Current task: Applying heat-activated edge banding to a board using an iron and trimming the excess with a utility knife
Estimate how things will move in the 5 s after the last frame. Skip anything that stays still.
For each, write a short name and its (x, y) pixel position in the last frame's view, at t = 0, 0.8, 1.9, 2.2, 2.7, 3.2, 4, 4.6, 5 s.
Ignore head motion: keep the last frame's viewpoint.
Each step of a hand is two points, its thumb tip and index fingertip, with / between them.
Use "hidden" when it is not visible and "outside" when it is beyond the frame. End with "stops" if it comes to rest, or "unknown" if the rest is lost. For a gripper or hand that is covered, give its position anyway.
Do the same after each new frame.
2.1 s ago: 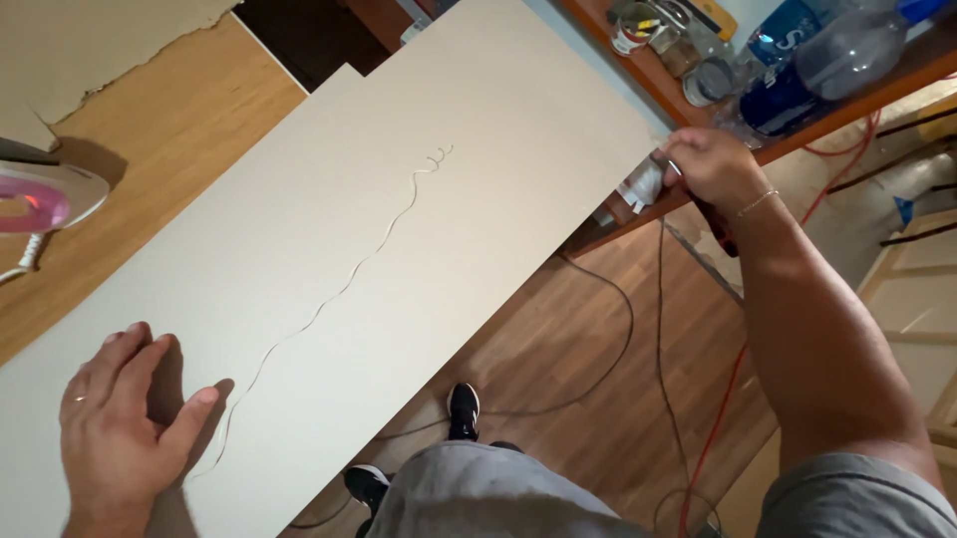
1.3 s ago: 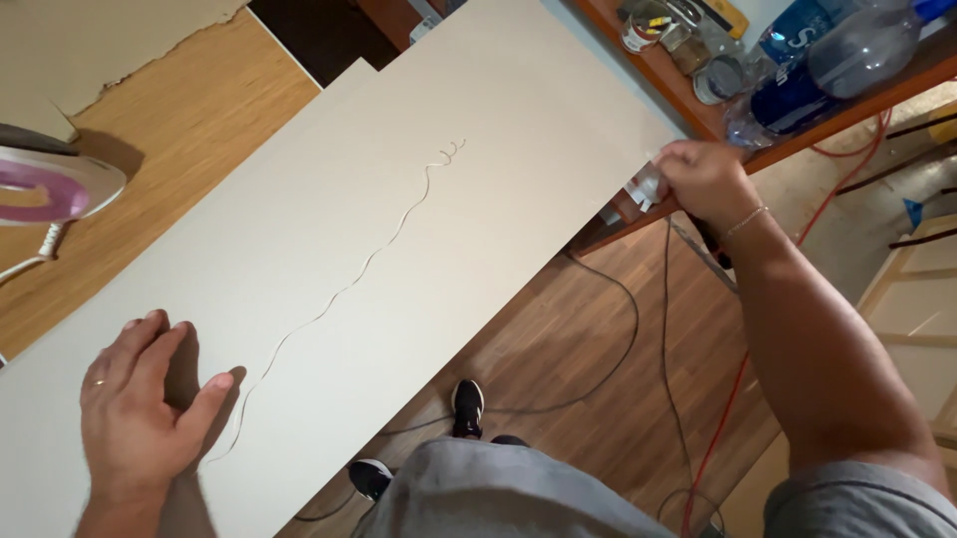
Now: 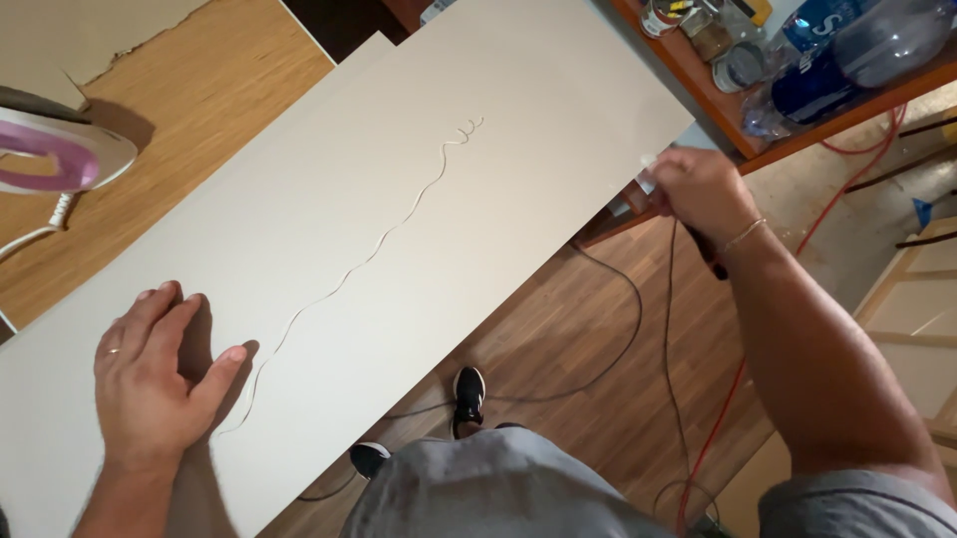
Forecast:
black and orange utility knife: (694, 233) (633, 296) (634, 291) (608, 316) (551, 367) (487, 427) outside (402, 493) (394, 512)
left hand: (238, 350)/(191, 302) (241, 348)/(193, 302) (240, 351)/(190, 304) (237, 349)/(187, 304) (243, 345)/(186, 298) (246, 338)/(187, 290) (240, 334)/(192, 293) (10, 526)/outside outside
right hand: (661, 170)/(648, 191) (600, 227)/(583, 241) (602, 223)/(585, 242) (571, 246)/(558, 267) (513, 299)/(510, 320) (448, 356)/(447, 369) (335, 458)/(334, 490) (376, 436)/(364, 444) (364, 433)/(358, 456)

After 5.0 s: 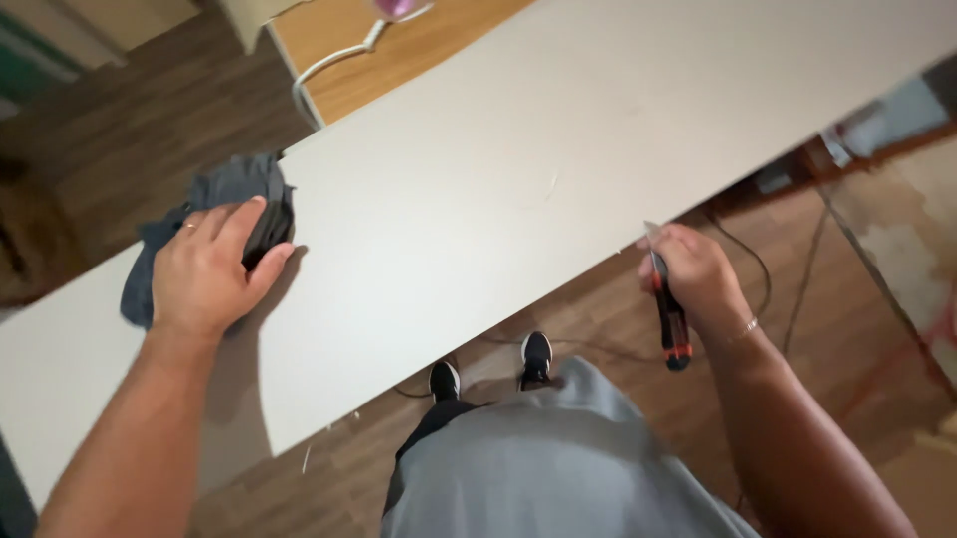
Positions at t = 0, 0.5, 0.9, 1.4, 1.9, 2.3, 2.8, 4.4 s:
black and orange utility knife: (668, 306) (663, 307) (666, 310) (637, 322) (631, 329) (623, 335) (604, 349) (583, 364)
dark gray cloth rag: (214, 239) (274, 237) (334, 207) (334, 205) (333, 204) (336, 203) (337, 204) (329, 212)
left hand: (281, 241)/(256, 201) (374, 228)/(363, 220) (420, 211)/(394, 156) (420, 204)/(390, 154) (420, 203)/(389, 154) (420, 204)/(389, 155) (421, 206)/(389, 155) (99, 435)/(106, 455)
right hand: (655, 232)/(637, 256) (659, 234)/(646, 243) (648, 235)/(635, 247) (626, 251)/(611, 262) (618, 255)/(603, 268) (607, 259)/(597, 276) (591, 272)/(578, 286) (566, 290)/(554, 301)

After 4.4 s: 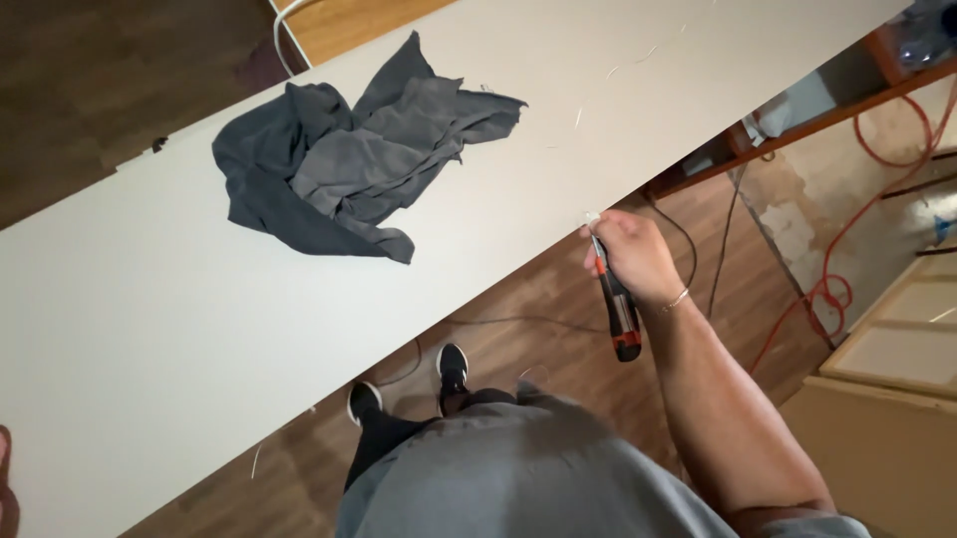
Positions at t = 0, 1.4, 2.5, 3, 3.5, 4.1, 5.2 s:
black and orange utility knife: (615, 297) (543, 347) (472, 385) (457, 395) (440, 411) (384, 454) (302, 517)
left hand: (25, 443)/(34, 468) outside/(6, 431) outside outside outside outside outside/(2, 409)
right hand: (596, 228)/(582, 241) (530, 273)/(513, 283) (468, 311)/(449, 320) (451, 322)/(434, 331) (427, 334)/(411, 340) (382, 373)/(364, 380) (298, 426)/(284, 435)

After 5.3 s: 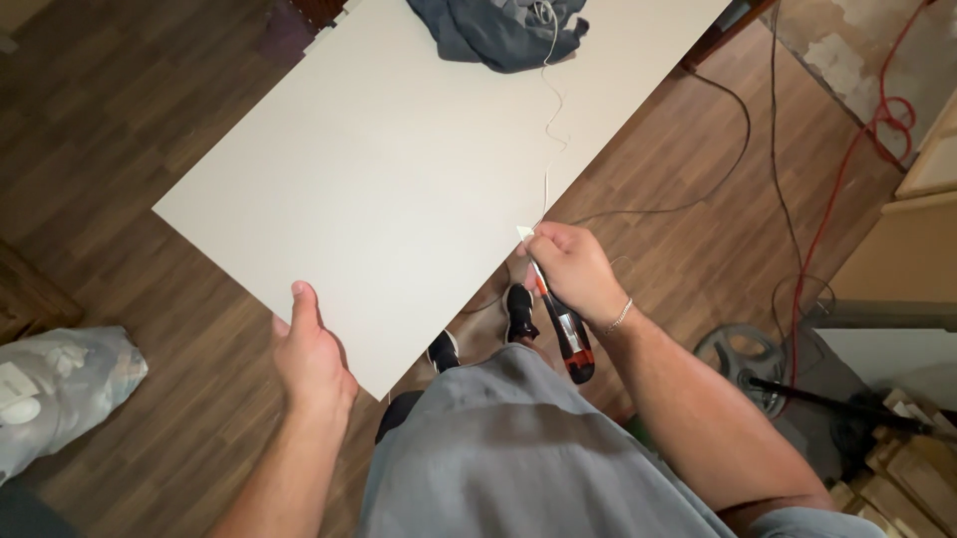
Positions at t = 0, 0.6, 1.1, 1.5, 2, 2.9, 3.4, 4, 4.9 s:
black and orange utility knife: (561, 317) (526, 354) (505, 382) (502, 376) (589, 401) (784, 66) (794, 48) (801, 43) outside
left hand: (301, 281)/(293, 278) (297, 280)/(295, 278) (300, 282)/(296, 279) (311, 277)/(307, 279) (365, 303)/(314, 267) (419, 255)/(354, 216) (348, 295)/(270, 295) (348, 293)/(285, 292) (342, 302)/(284, 301)
right hand: (532, 245)/(520, 258) (498, 283)/(485, 294) (470, 309)/(460, 318) (476, 308)/(460, 315) (567, 330)/(555, 339) outside/(746, 18) outside outside/(757, 1) outside

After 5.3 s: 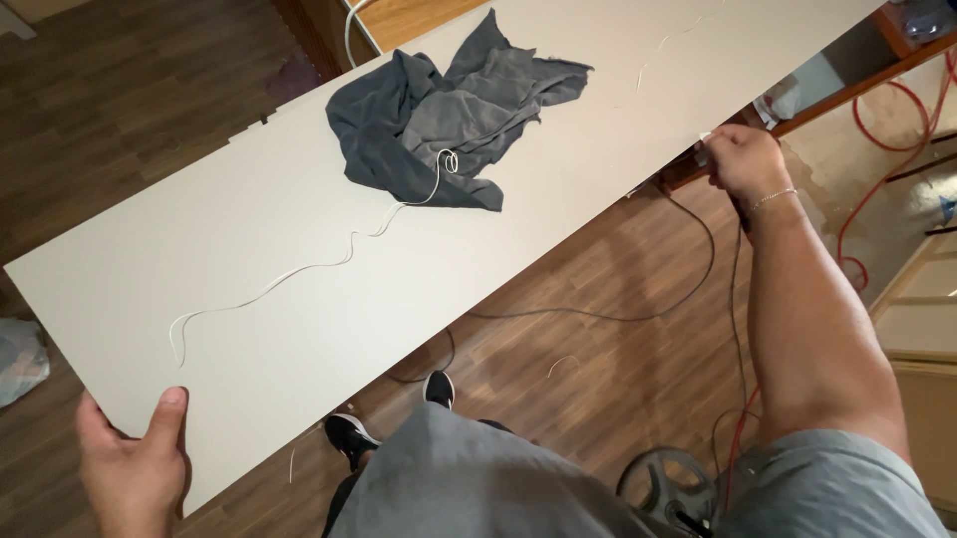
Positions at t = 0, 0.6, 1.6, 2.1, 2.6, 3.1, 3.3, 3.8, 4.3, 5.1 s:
black and orange utility knife: (736, 199) (728, 211) (718, 222) (720, 218) (715, 214) (711, 221) (708, 224) (700, 230) (681, 246) (722, 215)
right hand: (711, 142)/(701, 156) (705, 149)/(696, 167) (689, 153)/(681, 173) (701, 154)/(686, 168) (703, 151)/(686, 164) (694, 160)/(681, 171) (692, 161)/(678, 172) (681, 169)/(668, 180) (664, 181)/(652, 195) (705, 149)/(691, 166)

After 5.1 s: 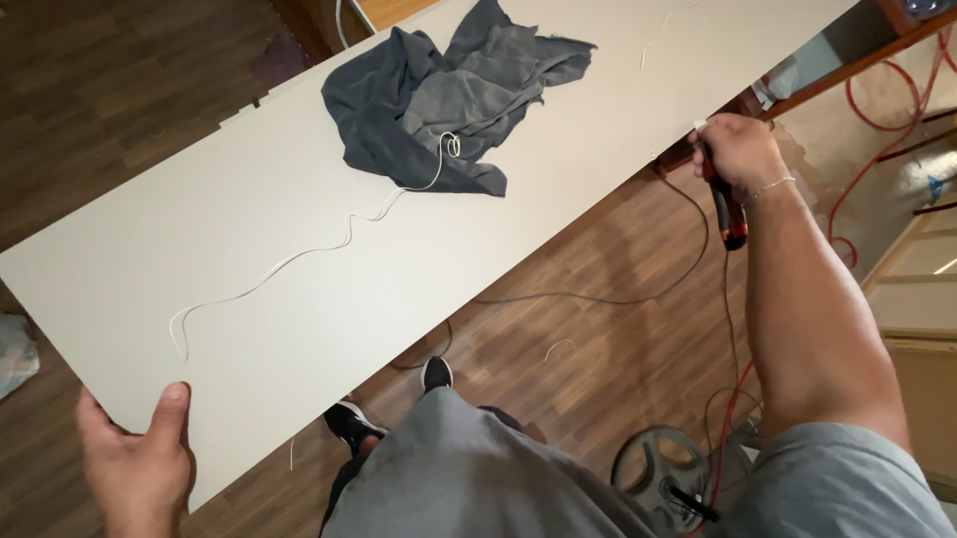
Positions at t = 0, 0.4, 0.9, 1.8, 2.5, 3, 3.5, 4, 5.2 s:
black and orange utility knife: (722, 196) (720, 200) (719, 197) (711, 203) (700, 210) (501, 342) (529, 348) (726, 186) (724, 191)
left hand: (175, 391)/(102, 375) (175, 391)/(106, 373) (175, 391)/(110, 373) (175, 389)/(110, 371) (173, 388)/(105, 371) (490, 357)/(479, 345) (453, 376)/(450, 394) (71, 434)/(64, 421) (159, 403)/(149, 399)
right hand: (705, 128)/(692, 146) (700, 136)/(686, 149) (705, 135)/(688, 145) (693, 140)/(680, 151) (690, 135)/(673, 151) (501, 349)/(496, 308) (516, 351)/(516, 355) (722, 127)/(704, 138) (708, 132)/(693, 144)

